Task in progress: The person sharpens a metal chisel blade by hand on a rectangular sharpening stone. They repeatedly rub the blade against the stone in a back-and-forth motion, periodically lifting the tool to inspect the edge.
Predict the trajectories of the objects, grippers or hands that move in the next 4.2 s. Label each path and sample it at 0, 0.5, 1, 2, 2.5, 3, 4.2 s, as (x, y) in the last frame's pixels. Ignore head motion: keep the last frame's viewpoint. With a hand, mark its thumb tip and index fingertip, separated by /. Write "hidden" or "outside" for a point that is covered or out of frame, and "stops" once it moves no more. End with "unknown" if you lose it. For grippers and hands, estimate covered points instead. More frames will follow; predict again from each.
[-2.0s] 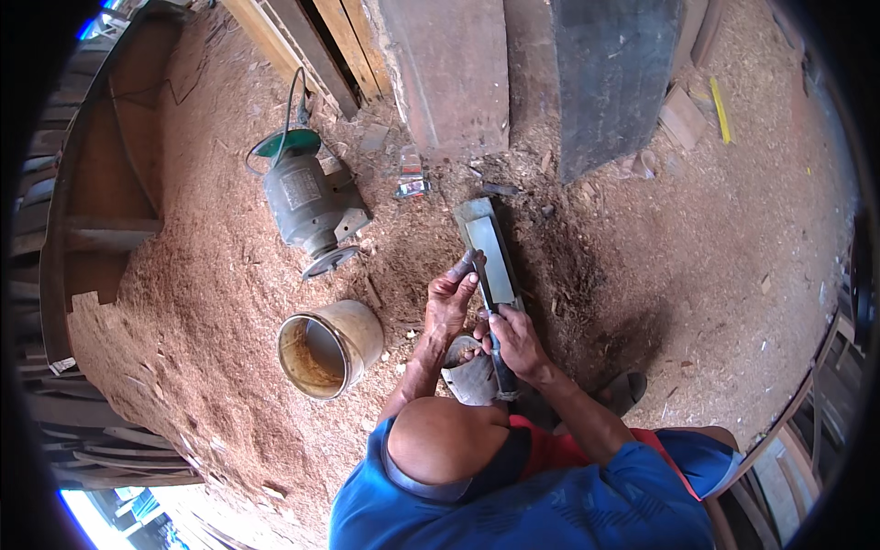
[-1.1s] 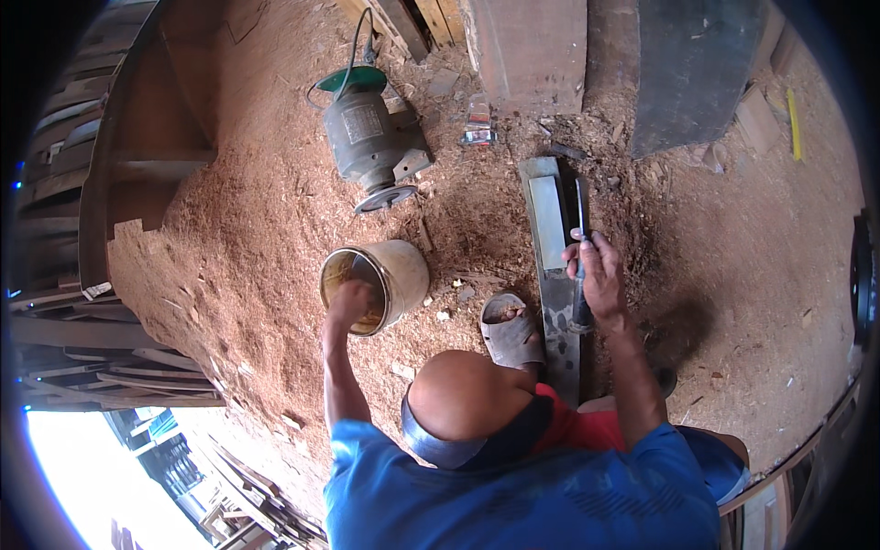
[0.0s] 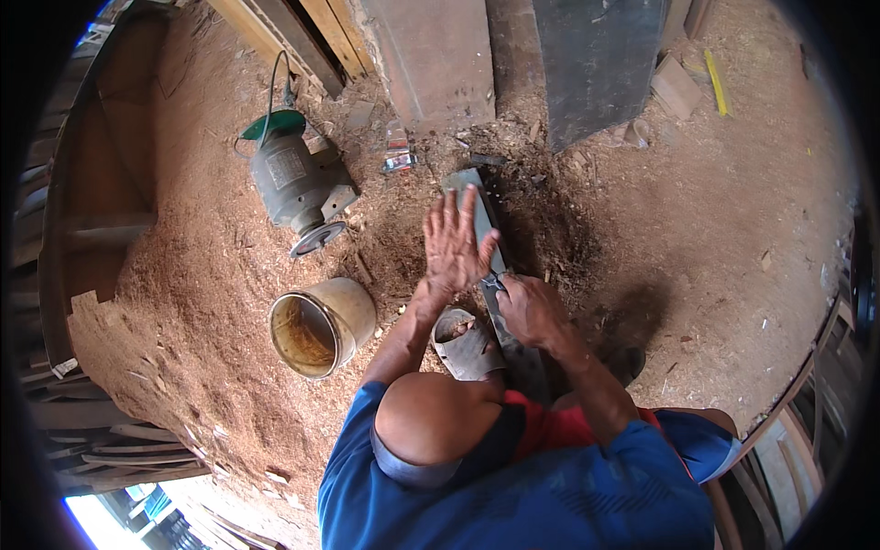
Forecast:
metal chisel with black handle: (495, 283) (500, 288) (497, 303) (503, 266) (496, 272) (487, 273) (501, 285)
left hand: (497, 231)/(467, 186) (415, 254)/(484, 258) (428, 296)/(480, 294) (484, 245)/(478, 259) (444, 241)/(468, 237) (468, 256)/(460, 221) (489, 287)/(499, 259)
right hand: (502, 295)/(509, 294) (517, 310)/(515, 295) (512, 316)/(509, 298) (508, 275)/(507, 269) (503, 283)/(501, 286) (494, 288)/(482, 293) (506, 323)/(512, 281)

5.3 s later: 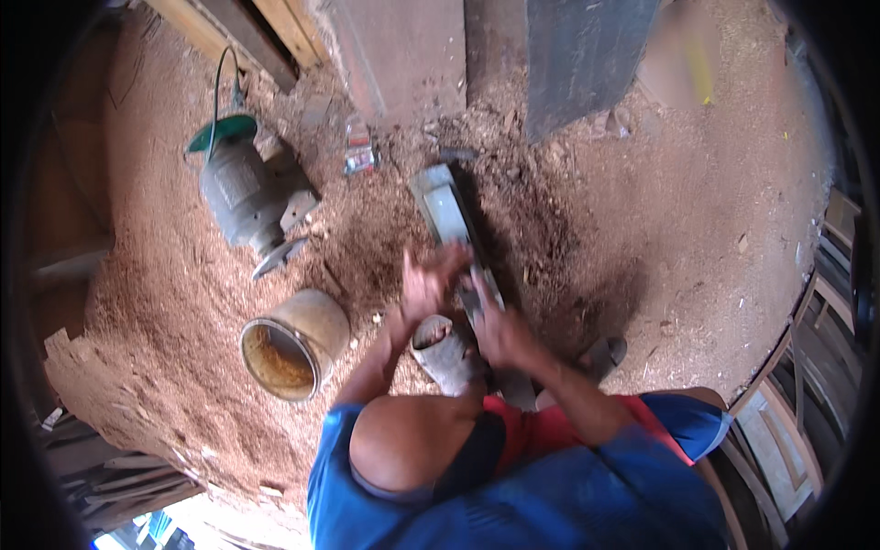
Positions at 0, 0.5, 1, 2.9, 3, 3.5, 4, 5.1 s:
metal chisel with black handle: (476, 282) (467, 271) (472, 267) (484, 288) (471, 228) (473, 243) (468, 226) (474, 250)
left hand: (465, 276)/(467, 249) (460, 271)/(459, 243) (467, 261)/(472, 236) (472, 279)/(477, 262) (462, 227)/(464, 201) (467, 237)/(462, 207) (465, 225)/(459, 198) (466, 242)/(461, 216)
right hand: (477, 321)/(482, 270) (474, 313)/(473, 265) (476, 297)/(483, 251) (491, 332)/(493, 284) (478, 270)/(479, 222) (485, 282)/(483, 229) (482, 268)/(479, 222) (483, 287)/(476, 237)

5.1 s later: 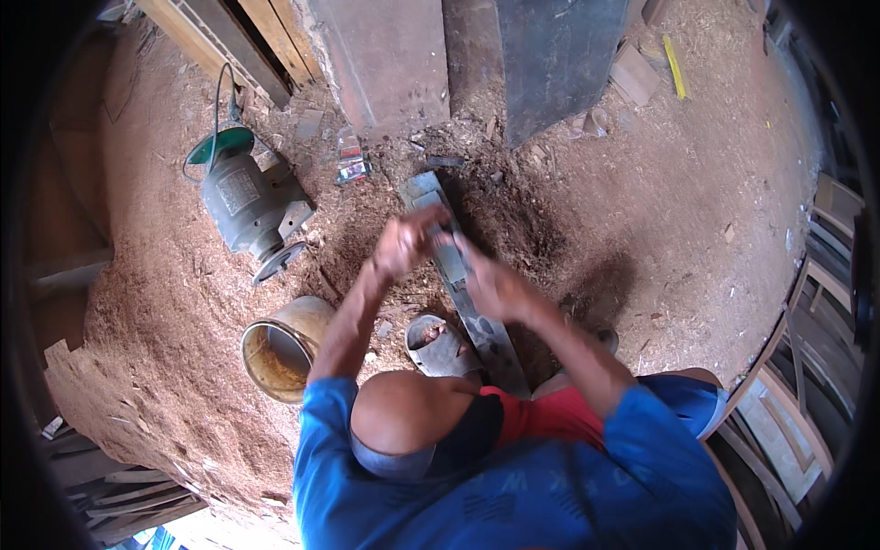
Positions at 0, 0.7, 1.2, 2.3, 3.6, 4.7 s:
metal chisel with black handle: (461, 250) (470, 293) (464, 282) (459, 247) (467, 256) (461, 260)
left hand: (453, 244)/(447, 219) (468, 283)/(468, 265) (462, 276)/(462, 257) (453, 241)/(448, 216) (433, 236)/(440, 237) (455, 281)/(453, 240)
right hand: (471, 285)/(462, 238) (483, 328)/(477, 278) (481, 326)/(474, 272) (471, 288)/(466, 236) (479, 279)/(471, 229) (475, 284)/(473, 239)

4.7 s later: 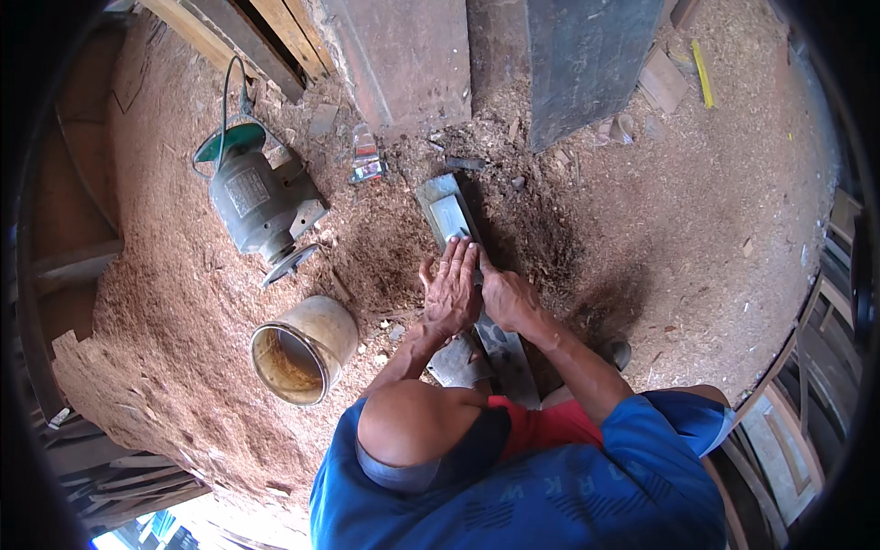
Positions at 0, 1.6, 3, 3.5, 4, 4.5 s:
metal chisel with black handle: (477, 267) (477, 303) (469, 303) (473, 300) (484, 291) (481, 313)
left hand: (470, 287)/(470, 245) (418, 264)/(442, 268) (446, 279)/(443, 241) (440, 279)/(441, 247) (408, 280)/(443, 270) (406, 323)/(470, 304)
right hand: (491, 291)/(490, 245) (484, 316)/(487, 294) (472, 319)/(462, 323) (481, 312)/(482, 306) (514, 299)/(516, 278) (504, 314)/(509, 291)

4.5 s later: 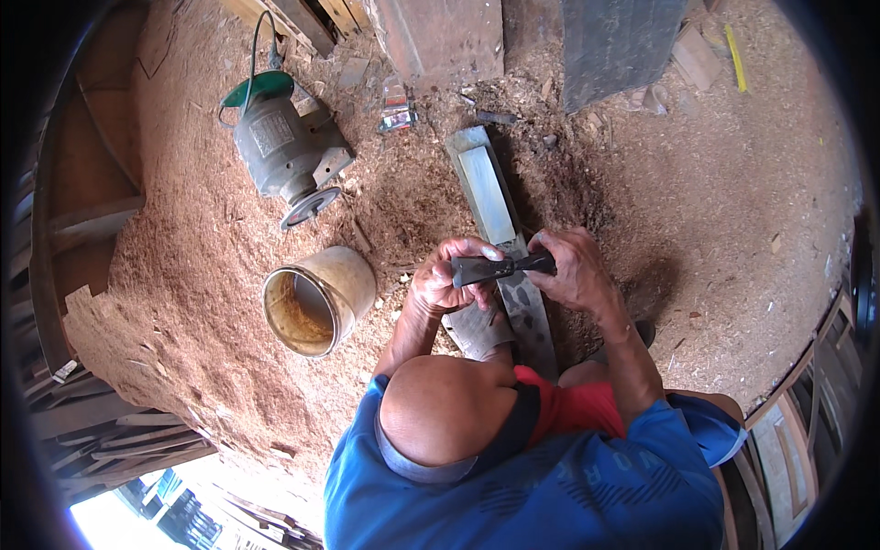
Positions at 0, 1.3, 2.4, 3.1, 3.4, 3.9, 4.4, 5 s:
metal chisel with black handle: (506, 267) (503, 269) (492, 240) (486, 246) (486, 246) (498, 253) (506, 233) (520, 278)
left hand: (425, 267)/(494, 255) (424, 260)/(492, 258) (443, 229)/(451, 212) (456, 227)/(451, 183) (459, 223)/(448, 177) (475, 215)/(464, 188) (490, 233)/(491, 193) (504, 269)/(510, 244)
right hand: (530, 272)/(536, 248) (528, 277)/(534, 251) (508, 272)/(510, 247) (495, 291)/(497, 272) (496, 288)/(497, 271) (512, 294)/(510, 247) (513, 263)/(512, 220) (524, 310)/(527, 266)

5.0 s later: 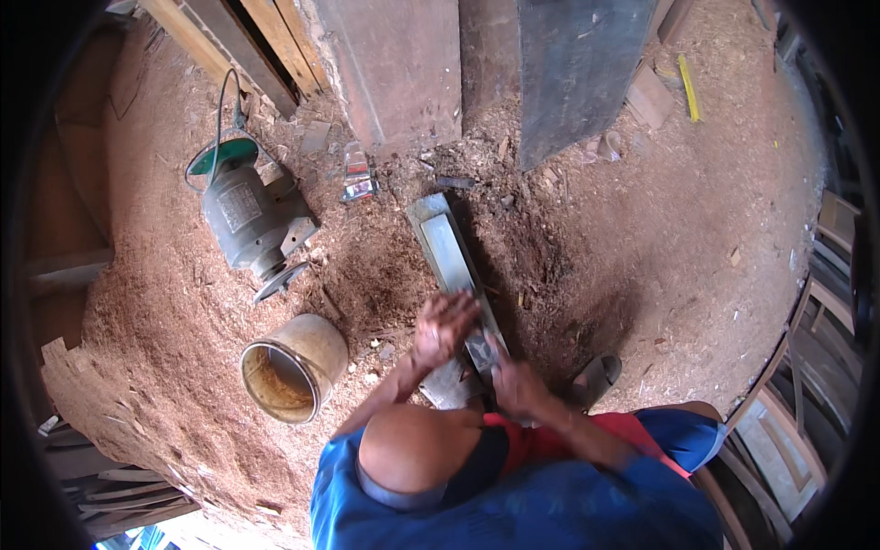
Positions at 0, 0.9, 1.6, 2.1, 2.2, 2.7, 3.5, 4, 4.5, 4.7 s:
metal chisel with black handle: (487, 334) (479, 317) (463, 268) (463, 252) (459, 248) (461, 257) (466, 274) (466, 262) (463, 249) (468, 285)
left hand: (470, 326)/(474, 302) (469, 310)/(467, 282) (459, 266)/(452, 233) (459, 249)/(450, 214) (453, 244)/(445, 216) (453, 254)/(444, 222) (467, 274)/(456, 240) (465, 260)/(455, 223) (457, 254)/(453, 222) (465, 286)/(454, 255)
right hand: (493, 364)/(492, 322) (496, 358)/(483, 313) (477, 309)/(473, 262) (473, 289)/(466, 246) (473, 286)/(461, 245) (476, 307)/(469, 260) (477, 319)/(479, 267) (477, 302)/(476, 255) (479, 299)/(466, 253) (482, 323)/(466, 286)

